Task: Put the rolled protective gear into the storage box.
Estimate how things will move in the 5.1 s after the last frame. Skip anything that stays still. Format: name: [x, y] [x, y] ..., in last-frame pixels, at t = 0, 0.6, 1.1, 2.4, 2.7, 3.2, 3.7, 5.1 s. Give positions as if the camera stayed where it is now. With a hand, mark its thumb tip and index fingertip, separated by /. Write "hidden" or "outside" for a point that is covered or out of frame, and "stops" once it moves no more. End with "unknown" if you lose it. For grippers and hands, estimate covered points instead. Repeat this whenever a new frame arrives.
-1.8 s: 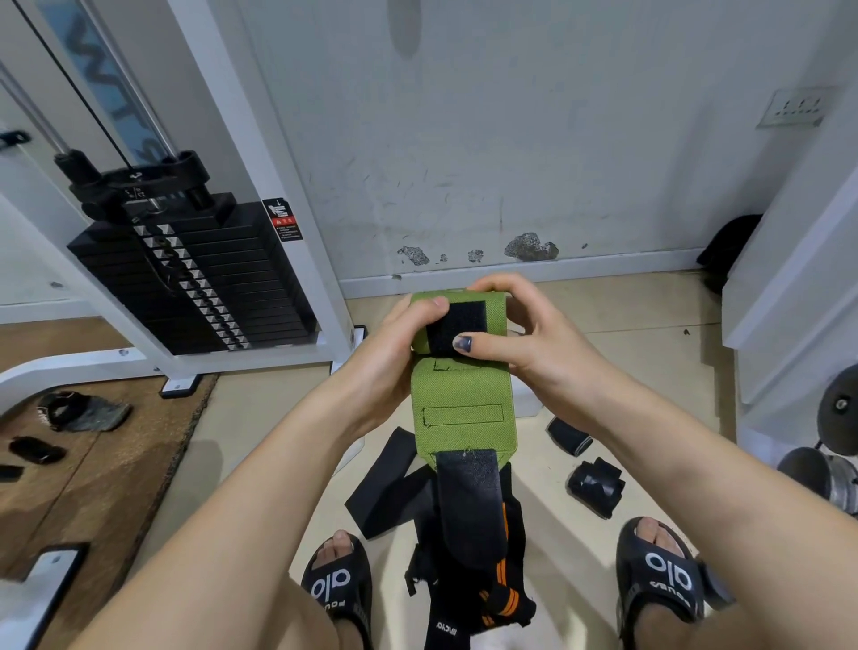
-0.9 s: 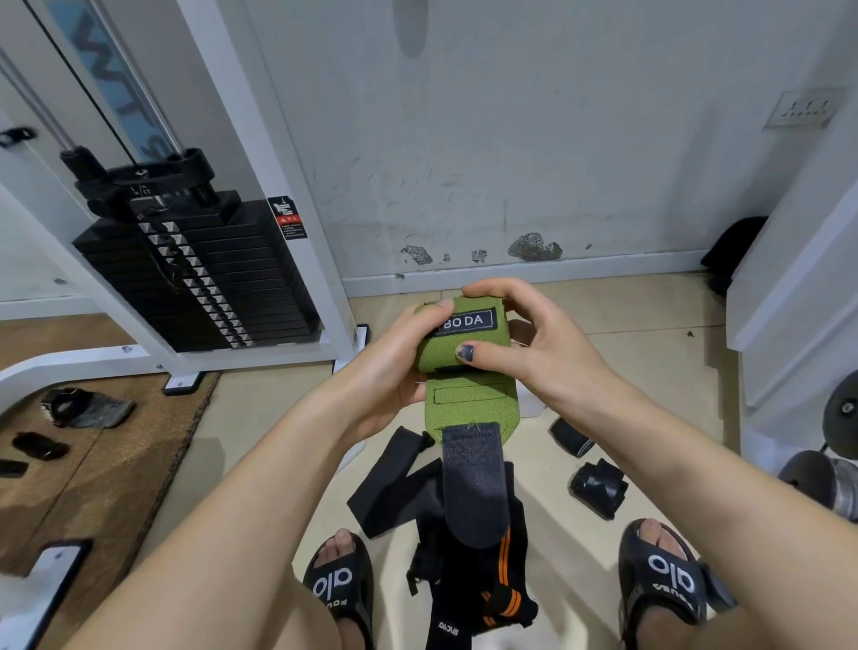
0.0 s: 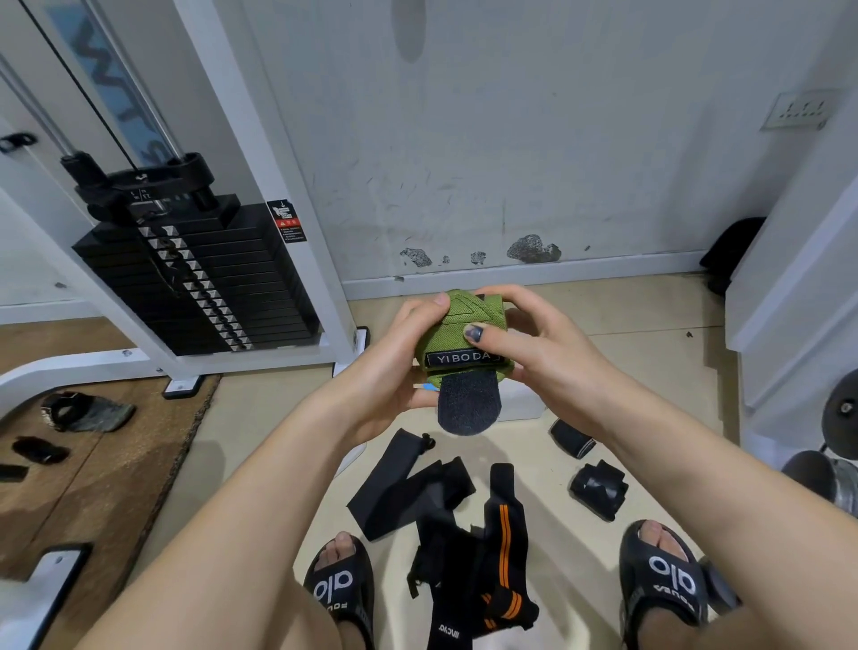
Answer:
green wrist wrap: [464, 348] [450, 322] [455, 325] [531, 391] [563, 416] [580, 443] [551, 465] [551, 471]
black wrist wrap with white logo: [453, 583] [453, 583] [453, 583] [453, 583] [453, 583] [453, 583] [453, 583] [440, 599]
left hand: [451, 298]/[465, 312] [444, 313]/[428, 292] [458, 328]/[455, 305] [545, 364]/[543, 361] [568, 381]/[570, 386] [589, 404]/[586, 412] [525, 452]/[513, 448] [455, 572]/[450, 567]
right hand: [467, 335]/[466, 305] [471, 351]/[495, 303] [490, 346]/[482, 302] [540, 347]/[526, 355] [578, 360]/[557, 381] [570, 478]/[564, 414] [548, 480]/[562, 466] [510, 577]/[517, 562]

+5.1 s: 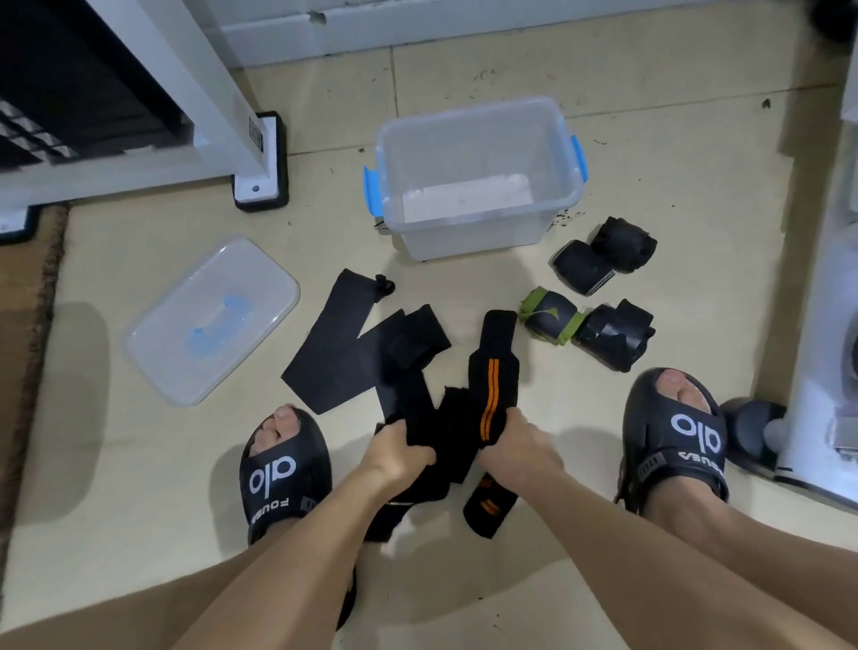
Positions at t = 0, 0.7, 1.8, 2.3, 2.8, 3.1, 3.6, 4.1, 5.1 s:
black wrist wrap with orange stripes: [492, 418] [561, 510] [553, 486] stops
black wrist wrap with white logo: [409, 485] [354, 520] [343, 472] [334, 475] [347, 571] [407, 564] [214, 441] [220, 389] [182, 399]
black wrist wrap with white logo: [416, 406] [416, 406] [412, 421] [424, 437] [451, 391] [456, 448] [354, 371] [429, 280] [502, 309]
left hand: [427, 454]/[420, 445] [366, 475]/[367, 440] [344, 439]/[337, 431] [323, 433]/[314, 388] [334, 338]/[389, 455] [171, 171]/[354, 295] [186, 113]/[202, 98] [282, 16]/[316, 62] [369, 19]/outside
right hand: [495, 451]/[504, 431] [558, 517]/[562, 520] [406, 467]/[439, 402] [447, 442]/[449, 419] [496, 414]/[406, 371] [548, 535]/[408, 436] [360, 419]/[348, 324] [405, 97]/[421, 40] [360, 3]/[461, 74]

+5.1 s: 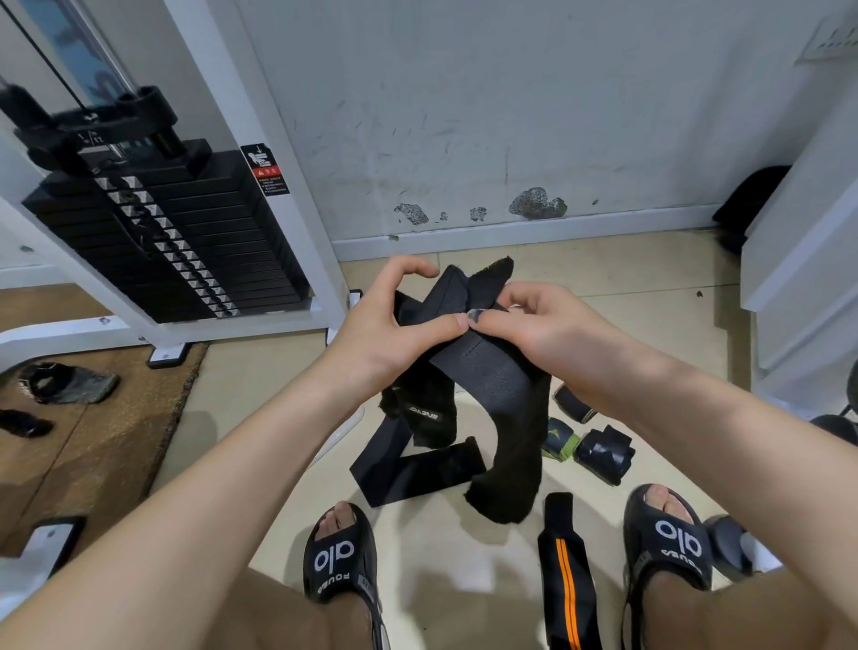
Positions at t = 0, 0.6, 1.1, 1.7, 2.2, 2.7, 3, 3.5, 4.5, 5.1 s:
black wrist wrap with white logo: [422, 399] [420, 393] [378, 399] [393, 424] [404, 425] [402, 414] [412, 418] [411, 400] [447, 357] [455, 392]
black wrist wrap with white logo: [503, 389] [504, 388] [478, 367] [475, 386] [485, 374] [493, 366] [496, 386] [486, 368] [504, 406] [537, 411]
left hand: [470, 318]/[440, 275] [478, 318]/[480, 326] [426, 291]/[441, 301] [455, 312]/[468, 312] [462, 293]/[444, 318] [476, 318]/[454, 330] [469, 276]/[456, 301] [461, 266]/[451, 300] [444, 383]/[447, 273] [440, 318]/[436, 330]
right hand: [468, 315]/[490, 331] [461, 302]/[496, 344] [474, 348]/[473, 305] [475, 298]/[484, 320] [482, 283]/[511, 317] [500, 252]/[520, 288] [485, 278]/[504, 309] [479, 274]/[501, 304] [505, 307]/[489, 323] [481, 340]/[497, 360]

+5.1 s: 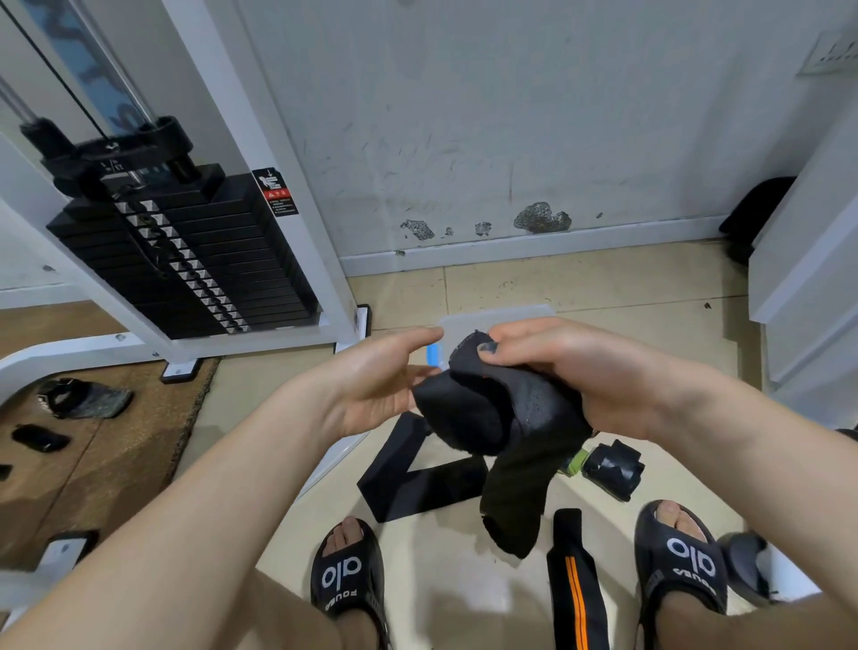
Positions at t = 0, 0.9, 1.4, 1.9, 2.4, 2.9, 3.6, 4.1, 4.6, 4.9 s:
black wrist wrap with white logo: [459, 409] [459, 400] [461, 388] [460, 376] [476, 320] [422, 437] [451, 419] [437, 445] [417, 454] [417, 439]
black wrist wrap with white logo: [536, 429] [539, 433] [529, 409] [529, 423] [545, 360] [534, 469] [559, 423] [530, 489] [520, 461] [542, 474]
left hand: [443, 336]/[440, 347] [433, 314]/[436, 298] [453, 296]/[460, 308] [463, 294]/[477, 318] [454, 350]/[467, 356] [461, 402]/[468, 386] [433, 443]/[426, 432] [440, 448]/[395, 439] [452, 439]/[407, 431] [453, 419]/[429, 415]
right hand: [481, 358]/[496, 379] [491, 358]/[515, 367] [476, 336]/[481, 353] [488, 313]/[488, 330] [543, 263]/[538, 279] [455, 365]/[471, 374] [516, 345]/[522, 362] [491, 379]/[506, 394] [482, 391]/[501, 409] [463, 408]/[477, 421]

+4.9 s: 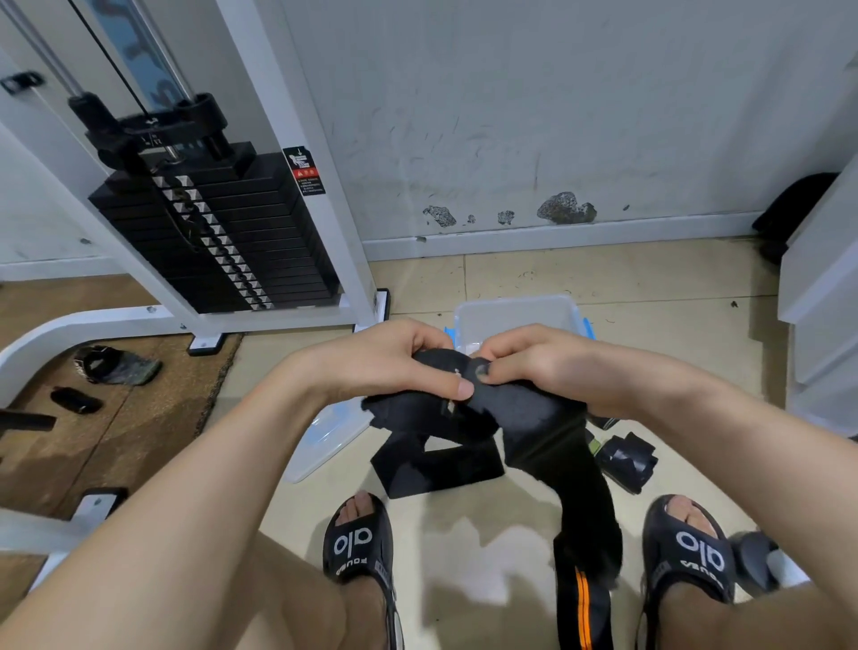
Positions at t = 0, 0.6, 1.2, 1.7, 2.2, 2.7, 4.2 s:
black wrist wrap with white logo: [436, 409] [463, 361] [451, 332] [466, 338] [462, 307] [466, 366] [484, 263]
black wrist wrap with white logo: [556, 449] [554, 425] [520, 428] [527, 392] [514, 381] [529, 373] [459, 363]
left hand: [472, 391]/[448, 387] [394, 335]/[391, 324] [370, 281]/[368, 275] [451, 290]/[457, 320] [471, 297]/[485, 270] [479, 302]/[477, 284] [442, 240]/[455, 275]
right hand: [481, 382]/[494, 395] [517, 355]/[533, 363] [499, 336]/[521, 346] [502, 294]/[518, 314] [510, 271]/[507, 299] [519, 264]/[524, 290] [465, 317]/[481, 303]

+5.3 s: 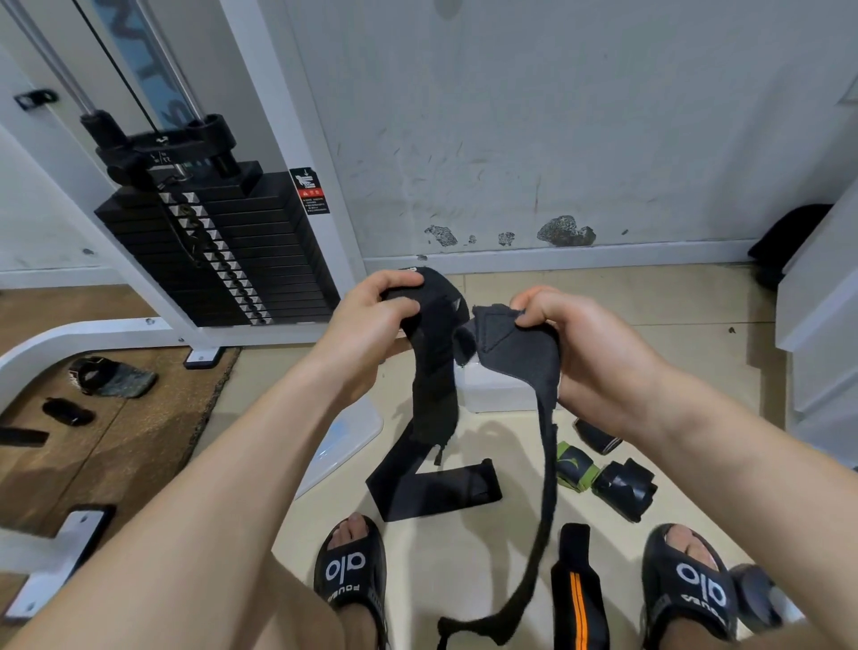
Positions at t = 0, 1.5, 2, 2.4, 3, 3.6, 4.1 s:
black wrist wrap with white logo: [434, 355] [465, 408] [456, 417] [490, 295] [504, 308] [494, 309] [523, 368]
black wrist wrap with white logo: [536, 382] [523, 410] [512, 405] [491, 403] [477, 375] [475, 394] [486, 388]
left hand: [411, 311]/[423, 282] [456, 296]/[470, 300] [445, 297]/[458, 289] [432, 293]/[443, 282] [446, 281]/[450, 256] [453, 283]/[462, 266] [465, 305]/[466, 280]
right hand: [517, 328]/[513, 315] [514, 346]/[479, 308] [508, 350]/[475, 313] [484, 359]/[504, 323] [478, 322]/[466, 316] [472, 341]/[461, 344] [475, 320]/[462, 333]

